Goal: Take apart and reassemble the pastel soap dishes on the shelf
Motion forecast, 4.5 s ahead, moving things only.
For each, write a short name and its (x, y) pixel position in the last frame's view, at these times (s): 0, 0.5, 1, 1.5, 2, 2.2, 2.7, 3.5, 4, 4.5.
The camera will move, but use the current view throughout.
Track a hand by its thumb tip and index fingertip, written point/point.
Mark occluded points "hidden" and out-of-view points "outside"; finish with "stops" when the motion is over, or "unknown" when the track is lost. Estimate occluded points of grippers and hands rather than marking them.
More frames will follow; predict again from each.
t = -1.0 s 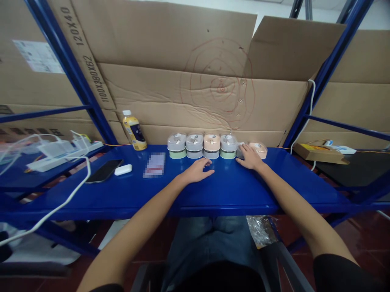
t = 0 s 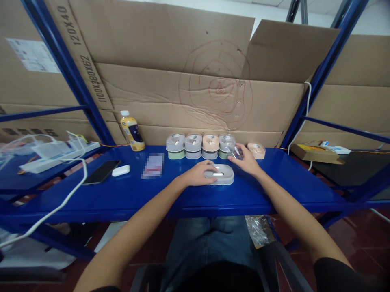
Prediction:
grey soap dish: (220, 174) (218, 161) (222, 173) (224, 174) (224, 175) (225, 175) (234, 176) (240, 150) stops
grey soap dish: (227, 143) (227, 143) (227, 143) (227, 143) (227, 143) (227, 143) (227, 143) (227, 143) (227, 143) (218, 168)
clear soap dish lid: (235, 151) (243, 150) (238, 153) (223, 171) (224, 171) (224, 171) (234, 174) hidden hidden hidden
left hand: (218, 182)/(220, 172) (214, 166)/(215, 163) (219, 181)/(219, 170) (221, 187)/(219, 157) (220, 188)/(219, 156) (221, 188)/(220, 157) (216, 176)/(213, 158) (215, 175)/(214, 164) (215, 175)/(214, 165) (214, 173)/(211, 151)
right hand: (228, 158)/(233, 145) (235, 153)/(241, 143) (233, 163)/(232, 148) (227, 186)/(216, 164) (224, 185)/(214, 165) (224, 186)/(214, 165) (235, 195)/(231, 165) (236, 149)/(239, 143) (224, 145)/(233, 137) (229, 176)/(220, 159)

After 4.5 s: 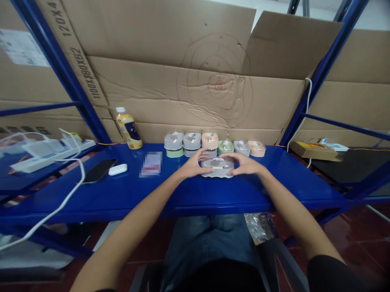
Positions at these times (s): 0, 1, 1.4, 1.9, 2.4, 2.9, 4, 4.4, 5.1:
grey soap dish: (218, 166) (218, 160) (219, 165) (222, 169) (220, 169) (256, 142) stops
green soap dish: (225, 148) (225, 148) (225, 148) (225, 148) (225, 148) (225, 148) (231, 164) (225, 171) (220, 159)
clear soap dish lid: (218, 163) (241, 146) (240, 146) (221, 166) (220, 166) hidden hidden hidden hidden
clear soap dish lid: hidden hidden hidden hidden hidden hidden (227, 160) (233, 148) (240, 145)
left hand: (213, 172)/(210, 149) (212, 162)/(213, 164) (213, 168)/(213, 167) (219, 182)/(214, 152) (217, 178)/(214, 152) (214, 166)/(210, 152) (218, 175)/(213, 153) (218, 181)/(219, 163) (211, 164)/(213, 163)
right hand: (229, 174)/(220, 157) (237, 147)/(238, 143) (235, 151)/(233, 141) (223, 180)/(215, 159) (224, 180)/(217, 159) (251, 141)/(265, 137) (220, 168)/(224, 152) (229, 158)/(228, 140) (235, 149)/(236, 138)

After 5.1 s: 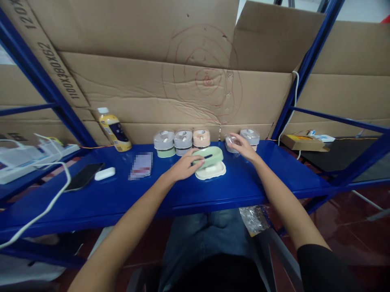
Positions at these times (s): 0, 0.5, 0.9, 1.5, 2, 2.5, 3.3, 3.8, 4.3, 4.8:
green soap dish: (208, 157) (213, 166) (213, 167) (217, 166) (218, 149) (218, 148) stops
pink soap dish: (201, 138) (201, 138) (201, 138) (201, 138) (201, 138) (200, 139) (209, 159) (208, 166) (209, 164) (204, 150)
clear soap dish lid: (232, 141) (215, 161) (213, 164) (217, 163) hidden hidden hidden hidden hidden hidden
clear soap dish lid: hidden hidden hidden hidden hidden hidden (209, 154) (209, 163) (228, 139) (230, 137)
left hand: (203, 161)/(205, 161) (212, 179)/(208, 152) (211, 179)/(209, 154) (205, 168)/(205, 154) (203, 164)/(204, 157) (203, 163)/(203, 157) (202, 161)/(198, 146) (211, 179)/(209, 154) (207, 169)/(209, 166) (199, 156)/(201, 155)
right hand: (227, 145)/(227, 134) (220, 173)/(209, 154) (216, 177)/(204, 158) (223, 183)/(214, 155) (219, 159)/(223, 144) (197, 142)/(208, 133) (217, 162)/(209, 149) (211, 180)/(203, 156) (224, 142)/(225, 137) (228, 139)/(226, 136)

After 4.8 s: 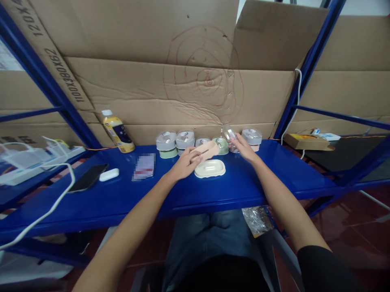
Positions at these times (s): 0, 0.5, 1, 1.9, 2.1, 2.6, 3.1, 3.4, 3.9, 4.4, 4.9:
pink soap dish: (206, 151) (212, 164) (212, 163) (230, 131) (233, 135) (234, 136) stops
grey soap dish: (202, 142) (202, 142) (202, 142) (202, 142) (202, 142) (202, 142) (199, 150) (203, 158) (208, 164) (211, 166) (209, 158)
clear soap dish lid: (232, 137) (213, 159) (213, 161) hidden hidden hidden hidden hidden hidden hidden hidden
clear soap dish lid: hidden hidden hidden hidden hidden hidden hidden hidden (207, 159) (224, 145) (228, 142)
left hand: (201, 157)/(203, 156) (212, 174)/(203, 149) (213, 174)/(203, 146) (203, 159)/(199, 147) (203, 160)/(201, 149) (203, 161)/(202, 153) (200, 157)/(199, 151) (200, 156)/(197, 148) (207, 176)/(202, 148) (210, 172)/(211, 166) (207, 164)/(207, 159)
right hand: (229, 139)/(227, 136) (217, 171)/(211, 152) (212, 174)/(204, 155) (226, 140)/(235, 128) (229, 137)/(238, 130) (223, 138)/(230, 132) (201, 158)/(203, 149) (201, 164)/(205, 151) (208, 167)/(205, 150) (223, 146)/(222, 142) (226, 142)/(224, 138)

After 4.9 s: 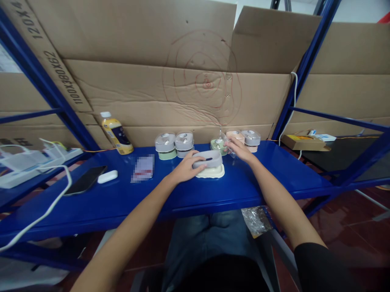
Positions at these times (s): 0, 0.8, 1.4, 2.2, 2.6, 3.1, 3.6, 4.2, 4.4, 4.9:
grey soap dish: (208, 159) (211, 165) (209, 160) (201, 148) stops
grey soap dish: (184, 141) (184, 141) (184, 141) (183, 141) (184, 142) (200, 147) (209, 168) (209, 168) (209, 167) (201, 150)
clear soap dish lid: (227, 144) (211, 163) (209, 157) hidden hidden hidden hidden hidden hidden hidden
clear soap dish lid: hidden hidden hidden hidden hidden hidden (209, 165) (224, 148) (226, 143) (230, 141)
left hand: (206, 165)/(206, 160) (211, 178)/(202, 148) (196, 159)/(194, 148) (179, 153)/(180, 146) (176, 153)/(176, 145) (188, 144)/(186, 143) (206, 177)/(205, 155) (206, 178)/(207, 156) (209, 177)/(210, 167) (199, 157)/(200, 155)
right hand: (225, 143)/(222, 139) (212, 175)/(204, 156) (216, 174)/(210, 153) (188, 145)/(194, 136) (177, 150)/(184, 136) (208, 154)/(205, 140) (223, 180)/(209, 157) (219, 156)/(217, 145) (223, 146)/(223, 142) (228, 140)/(226, 138)

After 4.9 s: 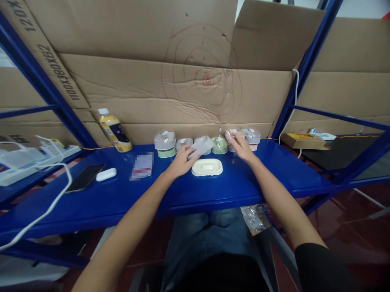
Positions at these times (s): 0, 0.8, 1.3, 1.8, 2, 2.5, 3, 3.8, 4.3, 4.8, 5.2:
grey soap dish: (200, 148) (209, 164) (208, 164) (211, 152) (216, 135) (218, 138) stops
grey soap dish: (165, 140) (165, 140) (165, 140) (165, 140) (165, 140) (166, 140) (164, 139) (211, 152) (209, 165) (209, 166) (196, 142)
clear soap dish lid: (230, 139) (210, 162) (208, 162) hidden hidden hidden hidden hidden hidden hidden hidden
clear soap dish lid: hidden hidden hidden hidden hidden hidden hidden (211, 149) (209, 162) (222, 140) (226, 137)
left hand: (199, 155)/(199, 153) (210, 177)/(202, 148) (209, 177)/(202, 150) (203, 161)/(194, 142) (192, 153)/(189, 141) (173, 147)/(161, 134) (172, 147)/(162, 136) (207, 165)/(205, 145) (208, 176)/(208, 153) (207, 175)/(210, 162) (193, 148)/(197, 152)
right hand: (228, 138)/(226, 136) (207, 174)/(203, 156) (206, 175)/(202, 157) (214, 164)/(212, 143) (215, 145)/(220, 129) (212, 140)/(223, 133) (211, 137)/(220, 131) (213, 138)/(216, 139) (210, 166)/(210, 156) (218, 147)/(218, 140) (222, 137)/(221, 135)

